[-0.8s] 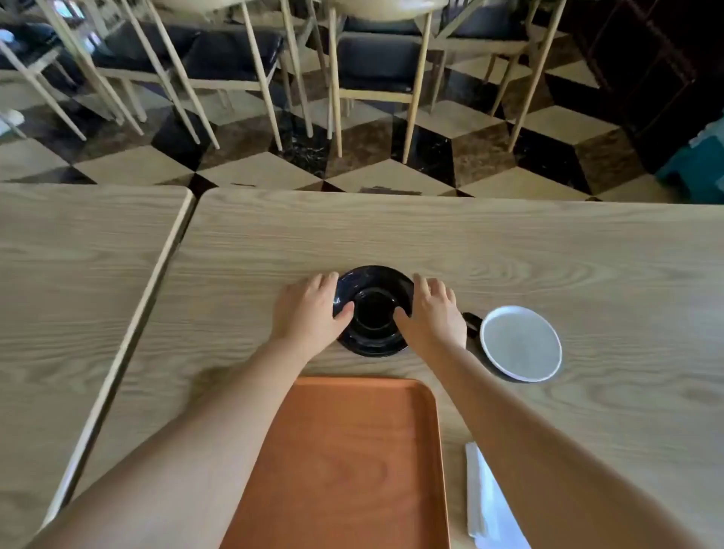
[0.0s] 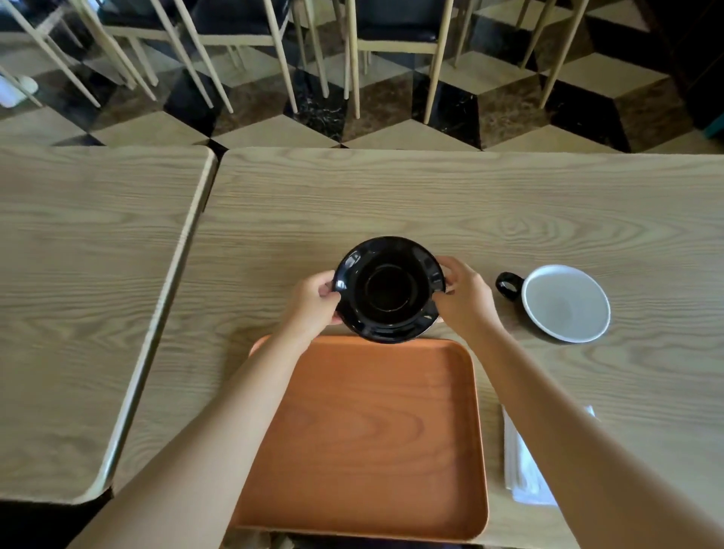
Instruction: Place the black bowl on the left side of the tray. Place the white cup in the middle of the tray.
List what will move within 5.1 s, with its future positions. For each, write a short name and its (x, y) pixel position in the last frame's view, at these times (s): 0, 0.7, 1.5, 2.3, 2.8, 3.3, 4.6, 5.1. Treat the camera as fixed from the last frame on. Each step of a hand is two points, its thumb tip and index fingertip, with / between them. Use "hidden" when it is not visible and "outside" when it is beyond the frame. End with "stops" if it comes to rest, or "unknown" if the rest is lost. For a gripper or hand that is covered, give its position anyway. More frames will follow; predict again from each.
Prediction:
black bowl: (389, 289) (300, 399) (291, 398) (284, 391) stops
white cup with black handle: (565, 303) (565, 303) (565, 303) (565, 303) (557, 304) (508, 323) (422, 370) (420, 370)
left hand: (333, 297)/(351, 275) (240, 404)/(242, 374) (234, 395)/(237, 379) (482, 339)/(487, 292) (523, 330)/(522, 288) (473, 365)/(468, 323) (399, 411)/(384, 341) (498, 474)/(488, 426)
right hand: (439, 292)/(429, 259) (356, 409)/(351, 363) (355, 399)/(344, 359) (542, 354)/(552, 319) (556, 344)/(567, 304) (519, 375)/(527, 326) (430, 417)/(452, 341) (539, 446)/(559, 408)

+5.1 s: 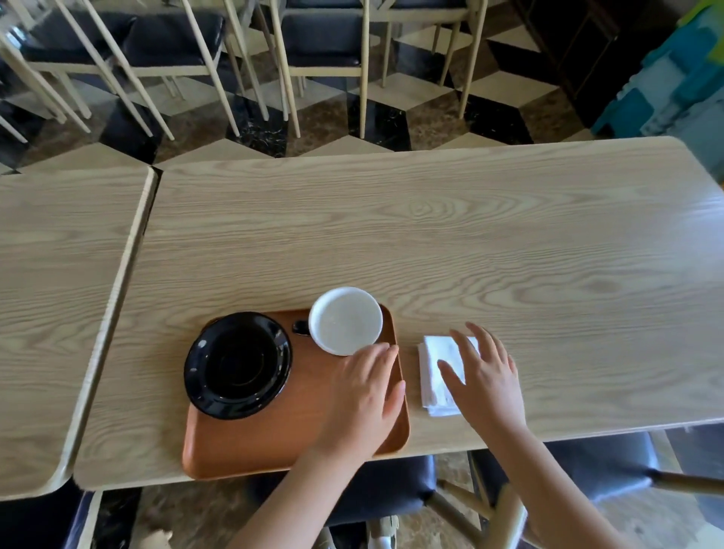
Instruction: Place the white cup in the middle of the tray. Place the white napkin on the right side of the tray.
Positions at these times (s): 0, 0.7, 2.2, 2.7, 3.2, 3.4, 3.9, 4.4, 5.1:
black bowl: (238, 364) (238, 364) (238, 364) (238, 364) (242, 365) (245, 376) (242, 386) (231, 383) (231, 383)
folded white napkin: (446, 374) (461, 377) (351, 405) (343, 408) stops
left hand: (403, 381)/(395, 350) (434, 374)/(429, 376) (327, 438)/(332, 406) (313, 435)/(311, 389) (236, 440)/(244, 406) (235, 455)/(245, 422) (236, 472)/(242, 429) (300, 328)/(295, 318) (312, 344)/(299, 310)
right hand: (442, 365)/(454, 335) (484, 370)/(487, 360) (386, 429)/(373, 393) (348, 430)/(342, 395) (277, 420)/(270, 391) (281, 435)/(273, 405) (280, 446)/(272, 415) (378, 328)/(387, 308) (378, 332)/(372, 321)

